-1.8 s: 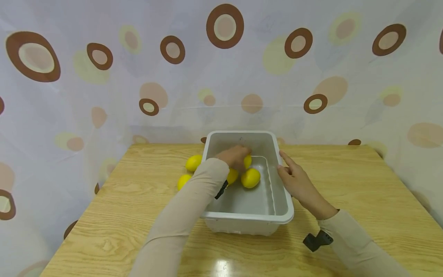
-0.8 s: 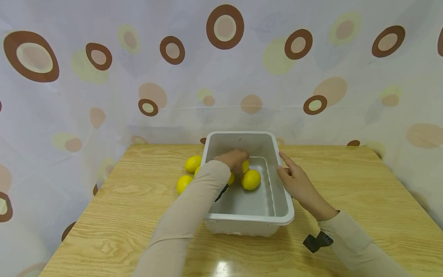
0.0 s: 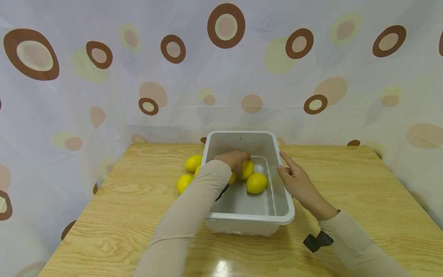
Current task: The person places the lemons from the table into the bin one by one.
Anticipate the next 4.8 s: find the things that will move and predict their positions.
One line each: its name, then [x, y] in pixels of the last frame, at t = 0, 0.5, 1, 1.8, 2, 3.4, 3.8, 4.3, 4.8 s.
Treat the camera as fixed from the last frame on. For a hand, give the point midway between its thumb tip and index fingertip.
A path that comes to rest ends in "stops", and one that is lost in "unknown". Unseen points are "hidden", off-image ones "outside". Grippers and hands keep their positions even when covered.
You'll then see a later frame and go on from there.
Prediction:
yellow lemon: [185, 183] [185, 183] [185, 183] [185, 183] [185, 183] [187, 186] [187, 186] [182, 182] [182, 163]
left hand: [249, 166] [253, 166] [265, 157] [232, 137] [220, 142] [198, 183] [198, 183] [192, 180] [193, 161]

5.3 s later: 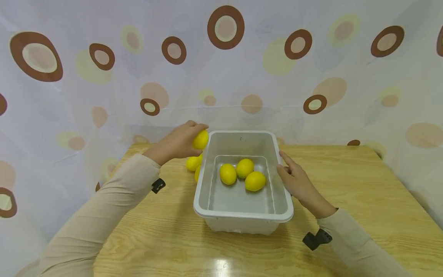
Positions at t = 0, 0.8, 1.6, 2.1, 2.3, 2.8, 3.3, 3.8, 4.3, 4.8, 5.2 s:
yellow lemon: [200, 140] [235, 135] [235, 155] [231, 159] [230, 159] [230, 159] [230, 161] [230, 162] [228, 166] stops
left hand: [210, 139] [243, 135] [241, 155] [235, 159] [234, 160] [235, 160] [233, 163] stops

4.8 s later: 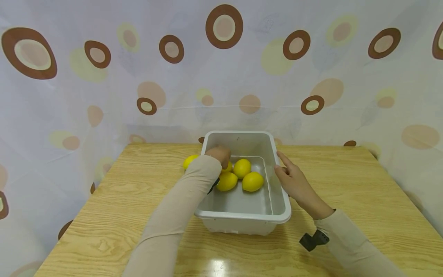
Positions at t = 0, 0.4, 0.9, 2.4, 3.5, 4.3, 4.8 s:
yellow lemon: [190, 162] [190, 162] [190, 162] [190, 162] [194, 163] [185, 164] [175, 159]
left hand: [229, 164] [232, 164] [241, 158] [196, 151] [206, 163] [194, 162] [184, 157]

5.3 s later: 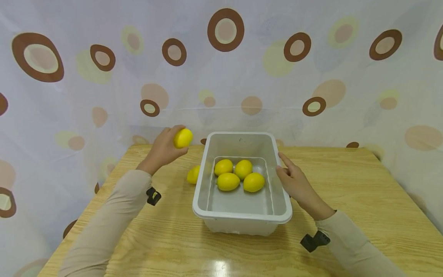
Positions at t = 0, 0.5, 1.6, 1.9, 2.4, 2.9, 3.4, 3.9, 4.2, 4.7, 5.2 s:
yellow lemon: [183, 138] [214, 122] [261, 127] [258, 138] [259, 153] [259, 158] [260, 163] [259, 166] stops
left hand: [193, 138] [224, 122] [266, 128] [263, 139] [264, 154] [265, 159] [265, 160] [263, 162] [264, 161] [269, 158] [270, 143]

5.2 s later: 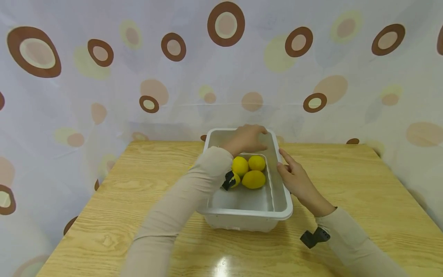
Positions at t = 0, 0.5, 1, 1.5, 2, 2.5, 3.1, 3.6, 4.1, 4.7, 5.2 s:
yellow lemon: [195, 171] [195, 171] [195, 171] [196, 168] [198, 168] [195, 167] [190, 141] [200, 127] [227, 125] [251, 148] [246, 175]
left hand: [270, 140] [244, 125] [203, 144] [209, 165] [210, 168] [205, 166] [200, 141] [211, 128] [238, 127] [257, 149] [251, 174]

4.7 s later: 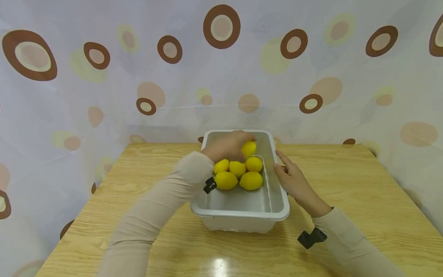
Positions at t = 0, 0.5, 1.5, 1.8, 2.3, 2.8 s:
yellow lemon: [248, 148] [243, 176] [240, 183] [239, 185] [235, 193] [234, 193]
left hand: [254, 150] [249, 175] [244, 184] stops

